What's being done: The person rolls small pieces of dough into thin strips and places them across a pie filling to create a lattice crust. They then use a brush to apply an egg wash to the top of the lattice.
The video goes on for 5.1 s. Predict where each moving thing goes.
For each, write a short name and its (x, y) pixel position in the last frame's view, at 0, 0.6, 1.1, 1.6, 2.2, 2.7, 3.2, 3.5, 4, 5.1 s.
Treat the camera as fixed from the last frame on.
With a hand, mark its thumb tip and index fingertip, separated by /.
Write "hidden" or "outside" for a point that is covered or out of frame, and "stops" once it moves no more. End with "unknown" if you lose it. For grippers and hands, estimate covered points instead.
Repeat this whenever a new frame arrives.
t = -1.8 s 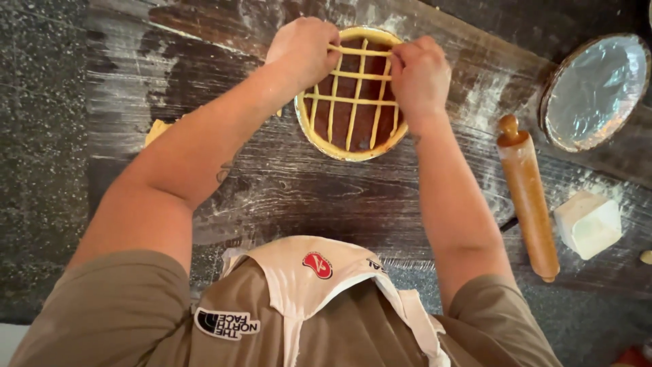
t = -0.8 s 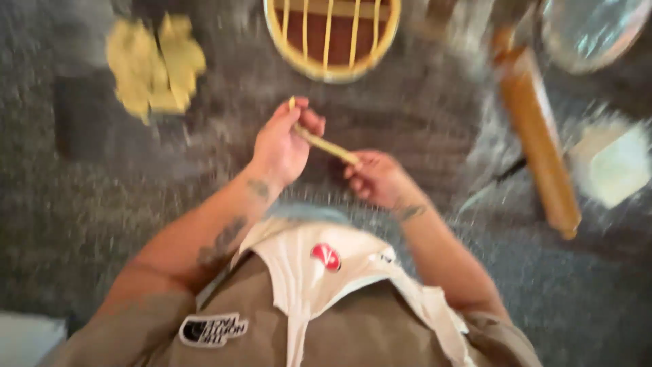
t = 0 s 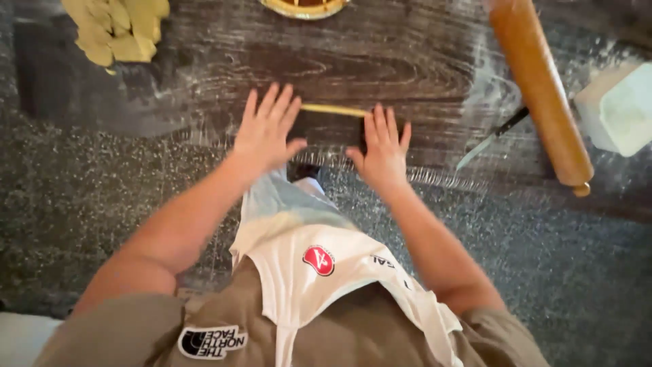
thin dough strip: (332, 109) (336, 83) outside outside outside outside stops
left hand: (310, 138)/(301, 93) (354, 102)/(363, 66) outside outside outside (174, 12)/(172, 0) (162, 26)/outside outside (440, 200)/(472, 126) outside
right hand: (348, 145)/(370, 106) (370, 91)/(375, 85) outside outside outside outside outside (170, 16)/outside (498, 108)/(445, 74) (472, 96)/(467, 86)

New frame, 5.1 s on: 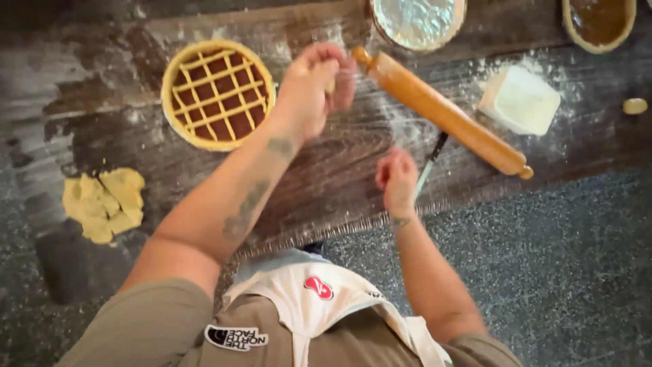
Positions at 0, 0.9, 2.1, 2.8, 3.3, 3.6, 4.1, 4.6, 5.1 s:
thin dough strip: hidden hidden (326, 202) (342, 36) (324, 96) (292, 195) (281, 179) (285, 193) (289, 205)
left hand: (337, 65)/(342, 62) (341, 103)/(331, 111) (328, 197)/(325, 173) (339, 48)/(334, 19) (311, 98)/(317, 99) (288, 197)/(287, 194) (286, 205)/(274, 172) (287, 219)/(271, 188) (303, 228)/(282, 195)
right hand: (398, 157)/(392, 150) (378, 168)/(375, 169) (376, 167)/(372, 172) (377, 176)/(374, 176) (373, 176)/(372, 176) (364, 178)/(362, 177) (281, 203)/(284, 166) (294, 211)/(299, 174) (291, 227)/(289, 195)

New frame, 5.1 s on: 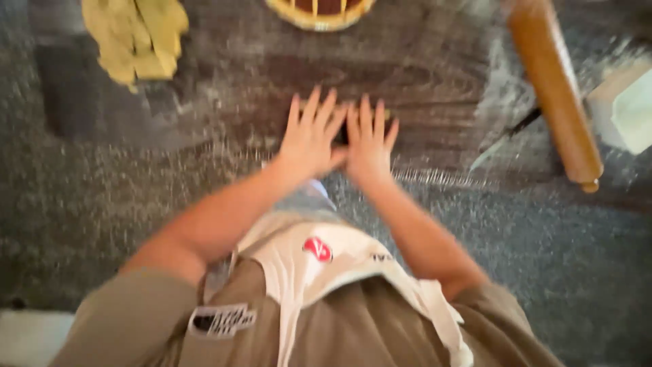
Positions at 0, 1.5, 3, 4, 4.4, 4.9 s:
thin dough strip: (348, 112) (377, 136) (394, 98) (332, 130) outside outside
left hand: (356, 144)/(347, 97) (355, 165)/(352, 119) (340, 96)/(327, 50) (360, 145)/(364, 100) (310, 46)/(312, 45) outside
right hand: (338, 138)/(351, 100) (341, 156)/(358, 117) (387, 105)/(419, 69) (406, 127)/(408, 124) (389, 30)/(389, 22) outside

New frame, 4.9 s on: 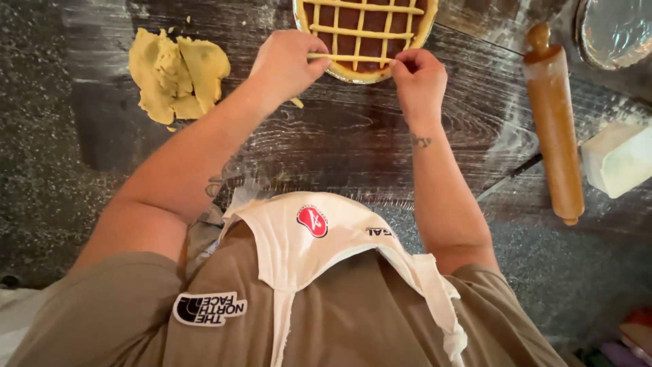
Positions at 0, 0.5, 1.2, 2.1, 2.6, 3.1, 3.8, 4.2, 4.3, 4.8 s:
U-shaped dough offcut: hidden hidden (302, 101) (279, 103) stops
left hand: (328, 58)/(326, 58) (321, 54)/(324, 56) (306, 101)/(303, 97) (340, 72)/(319, 15) (326, 63)/(304, 11) (302, 28)/outside outside (304, 194)/(315, 190) (271, 250)/(293, 234) (114, 190)/(114, 179)
right hand: (397, 62)/(397, 59) (391, 58)/(392, 60) (363, 59)/(362, 51) (365, 77)/(409, 35) (331, 30)/outside outside (378, 198)/(369, 193) (363, 219)/(358, 215) (352, 234)/(344, 227) (257, 207)/(251, 194)

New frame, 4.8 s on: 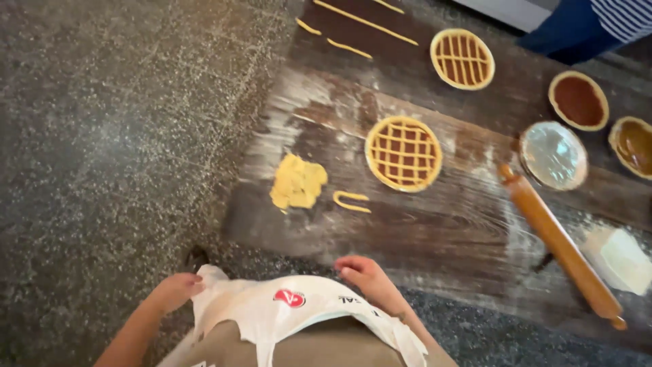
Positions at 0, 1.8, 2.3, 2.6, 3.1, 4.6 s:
green cup: hidden outside outside outside (590, 349) (536, 288)
red-handled pastry brush: hidden outside outside outside (628, 362) (546, 314)
left hand: (206, 282)/(202, 279) (186, 150)/(180, 156) (383, 224)/(379, 224) (526, 318)/(520, 313) (580, 352)/(572, 338) (523, 292)/(519, 291)
right hand: (342, 270)/(335, 265) (357, 183)/(364, 186) (473, 229)/(476, 225) (581, 293)/(586, 294) (640, 362)/(632, 361) (551, 314)/(552, 314)

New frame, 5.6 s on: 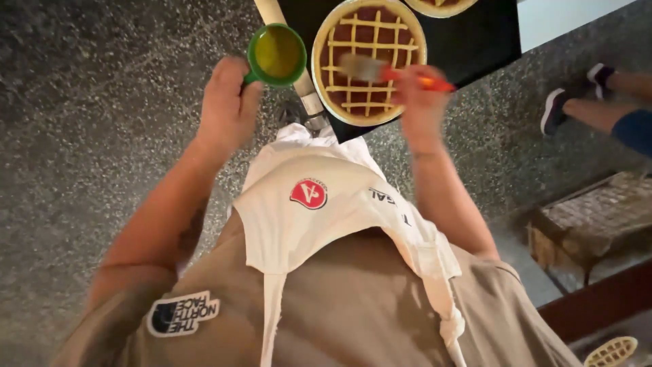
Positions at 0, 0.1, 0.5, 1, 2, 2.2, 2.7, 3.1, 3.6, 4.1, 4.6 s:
green cup: (276, 55) (278, 65) (281, 84) (259, 91) (331, 75) (349, 72) (351, 80) (348, 88) (349, 82) (336, 64) (326, 65)
red-handled pastry brush: (393, 75) (396, 89) (411, 118) (355, 84) (471, 101) (480, 134) (491, 86) (441, 107) (380, 102) (367, 81) (364, 81)
left hand: (256, 86)/(247, 90) (255, 91)/(248, 94) (259, 108)/(252, 108) (240, 114)/(232, 117) (309, 95)/(300, 98) (329, 91)/(319, 92) (333, 98)/(322, 95) (330, 105)/(322, 100) (327, 99)/(322, 98) (315, 83)/(308, 86) (305, 85)/(301, 86)
right hand: (408, 80)/(405, 81) (412, 85)/(410, 87) (421, 119)/(419, 117) (366, 74)/(364, 78) (487, 113)/(485, 119) (492, 135)/(490, 140) (501, 86)/(497, 89) (454, 104)/(451, 108) (432, 74)/(430, 73) (427, 57)/(426, 65) (371, 94)/(377, 59)

